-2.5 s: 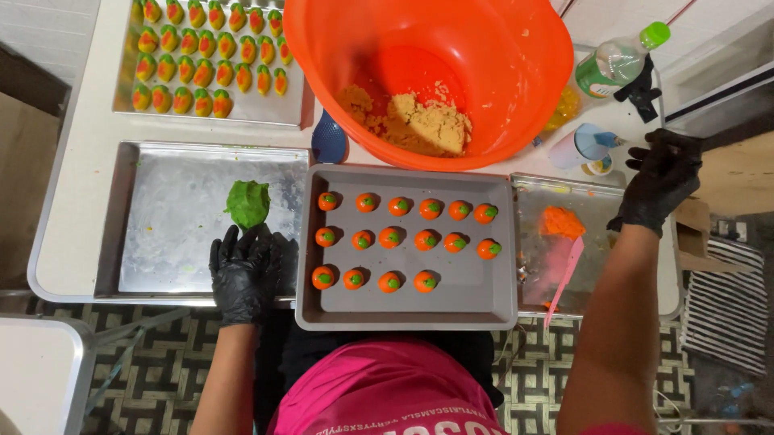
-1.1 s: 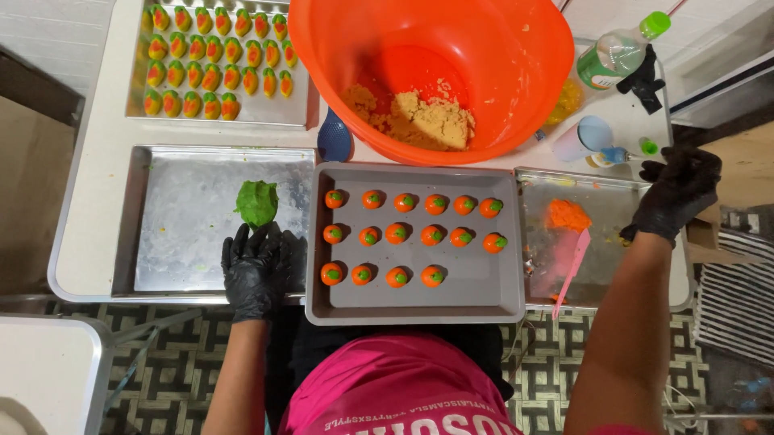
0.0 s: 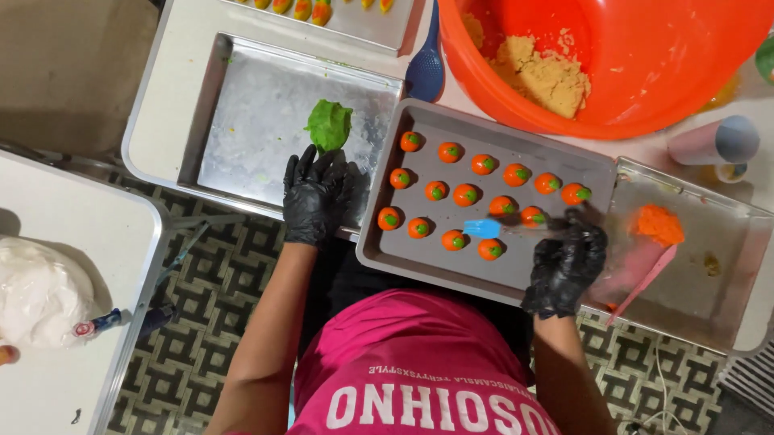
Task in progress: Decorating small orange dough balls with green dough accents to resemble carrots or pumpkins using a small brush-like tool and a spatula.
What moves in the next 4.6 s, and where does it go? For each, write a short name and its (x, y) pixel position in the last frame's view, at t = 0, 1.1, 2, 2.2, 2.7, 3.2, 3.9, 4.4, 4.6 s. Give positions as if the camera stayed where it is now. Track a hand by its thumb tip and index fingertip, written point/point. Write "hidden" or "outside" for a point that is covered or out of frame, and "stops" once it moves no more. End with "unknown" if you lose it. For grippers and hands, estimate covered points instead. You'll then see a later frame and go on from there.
small brush with blue silicone head: (513, 230) (502, 247) (500, 231) (501, 222) (478, 212) (467, 221) (458, 221) (501, 215) (529, 248)
left hand: (353, 183)/(344, 157) (353, 181)/(352, 167) (354, 184)/(350, 164) (353, 187)/(350, 163) (352, 182)/(352, 163) (354, 185)/(351, 165) (354, 180)/(351, 167) stops
right hand: (580, 224)/(590, 229) (545, 249)/(547, 240) (553, 221)/(554, 217) (557, 215)/(560, 202) (514, 178)/(513, 161) (481, 184)/(475, 163) (473, 178)/(462, 160) (536, 183)/(541, 162) (591, 237)/(599, 223)

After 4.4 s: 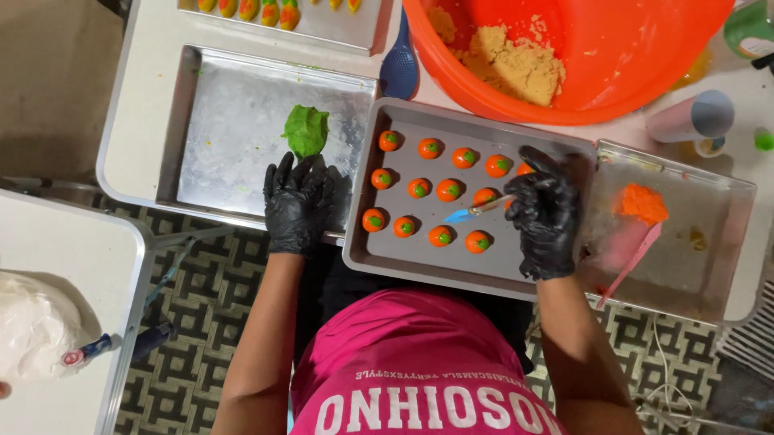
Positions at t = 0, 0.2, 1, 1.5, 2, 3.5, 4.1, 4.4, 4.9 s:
small brush with blue silicone head: (481, 208) (512, 238) (524, 226) (534, 238) (513, 257) (533, 249) (482, 267) (491, 271) (528, 282)
right hand: (513, 173)/(516, 151) (572, 222)/(580, 208) (596, 212)/(602, 200) (600, 229)/(606, 213) (572, 254)/(575, 238) (610, 265)/(623, 245) (512, 299)/(503, 290) (519, 303)/(513, 293) (586, 325)/(560, 307)

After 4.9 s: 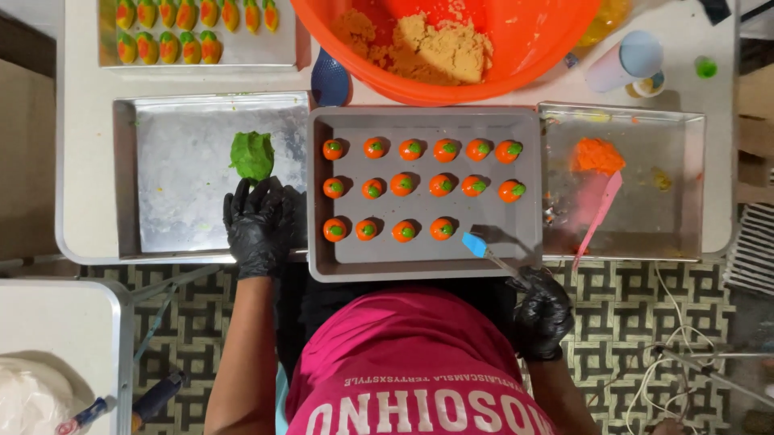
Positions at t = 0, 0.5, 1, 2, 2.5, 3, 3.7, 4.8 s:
small brush with blue silicone head: (493, 257) (658, 71) (643, 74) stops
gray baking tray of orange dough balls: (424, 192) (424, 192) (424, 192) (425, 203) (427, 204) (427, 208) (425, 200) (427, 198)
left hand: (287, 204)/(281, 185) (279, 214)/(279, 200) (314, 215)/(311, 199) (302, 201)/(300, 183) (288, 192)/(287, 185) (296, 194)/(293, 186) (305, 199)/(303, 187) (406, 194)/(399, 186)
right hand: (546, 288)/(523, 275) (688, 90)/(686, 64) (597, 170)/(599, 150) (540, 183)/(550, 171) (549, 194)/(562, 184) (544, 194)/(552, 183) (531, 182)/(538, 171) (535, 181)/(543, 169)

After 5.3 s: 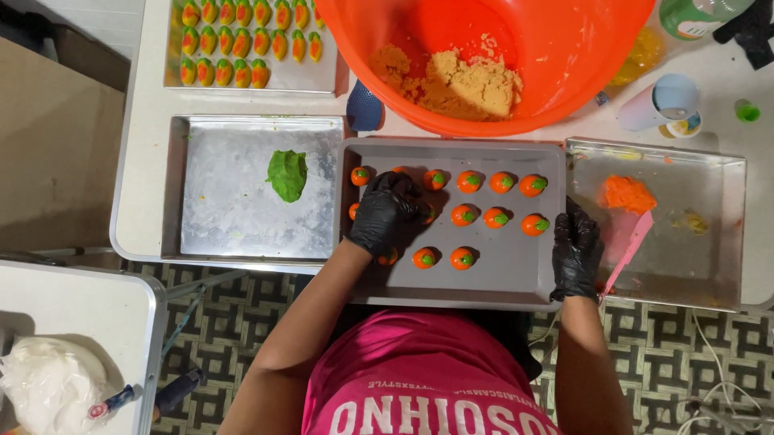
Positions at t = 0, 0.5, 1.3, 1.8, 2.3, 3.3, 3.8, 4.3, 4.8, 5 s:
left hand: (428, 212)/(418, 202) (432, 217)/(428, 209) (462, 267)/(470, 255) (461, 262)/(469, 253) (458, 253)/(452, 247) (310, 211)/(341, 206) (392, 255)/(386, 237) (427, 256)/(418, 211) (432, 253)/(421, 225) (431, 252)/(420, 231)
right hand: (558, 213)/(568, 203) (549, 214)/(555, 204) (474, 267)/(476, 249) (478, 262)/(478, 247) (482, 254)/(481, 248) (437, 203)/(436, 199) (420, 210)/(418, 203) (423, 213)/(422, 209) stops

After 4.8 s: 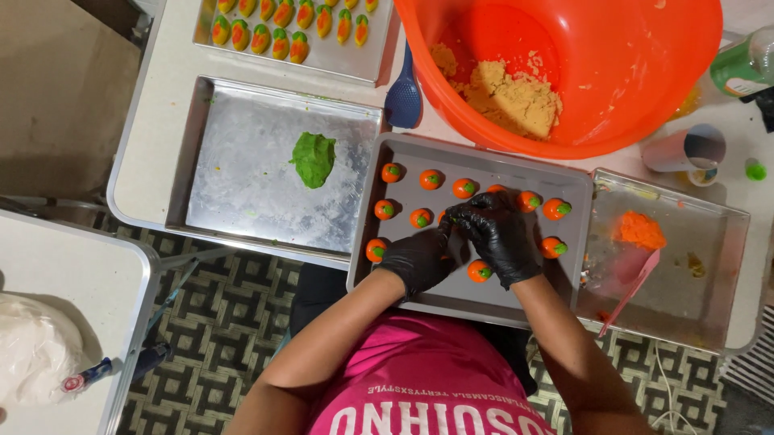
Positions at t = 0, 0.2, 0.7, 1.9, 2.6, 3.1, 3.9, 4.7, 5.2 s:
gray baking tray of orange dough balls: (472, 232) (472, 232) (472, 232) (472, 232) (475, 233) (478, 242) (261, 241) (200, 44) outside
left hand: (460, 261)/(448, 230) (458, 260)/(446, 237) (455, 262)/(447, 229) (460, 265)/(450, 223) (372, 220)/(364, 205) (365, 223)/(363, 210) (50, 314)/(114, 236) (231, 120)/(225, 124) outside/(276, 11)
right hand: (454, 219)/(453, 215) (457, 220)/(455, 215) (461, 219)/(456, 207) (481, 220)/(484, 190) (573, 254)/(584, 258) (581, 263)/(591, 256) (420, 229)/(416, 189) (383, 149)/(372, 137) unknown

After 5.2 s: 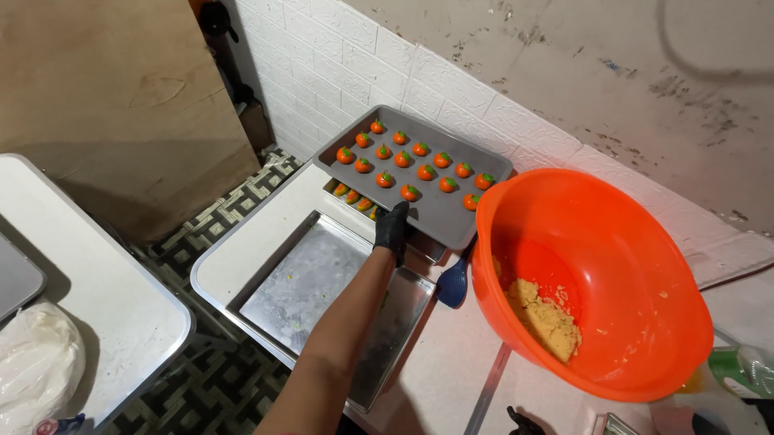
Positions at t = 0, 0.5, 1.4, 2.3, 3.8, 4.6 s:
gray baking tray of orange dough balls: (411, 173) (409, 173) (438, 191) stops
metal tray with orange dough: (619, 425) (619, 425) outside (520, 431) (501, 415) (499, 418)
left hand: (414, 195)/(393, 199) (417, 200)/(395, 197) outside (445, 377)/(441, 347) (413, 358)/(422, 338) (448, 382)/(452, 353)

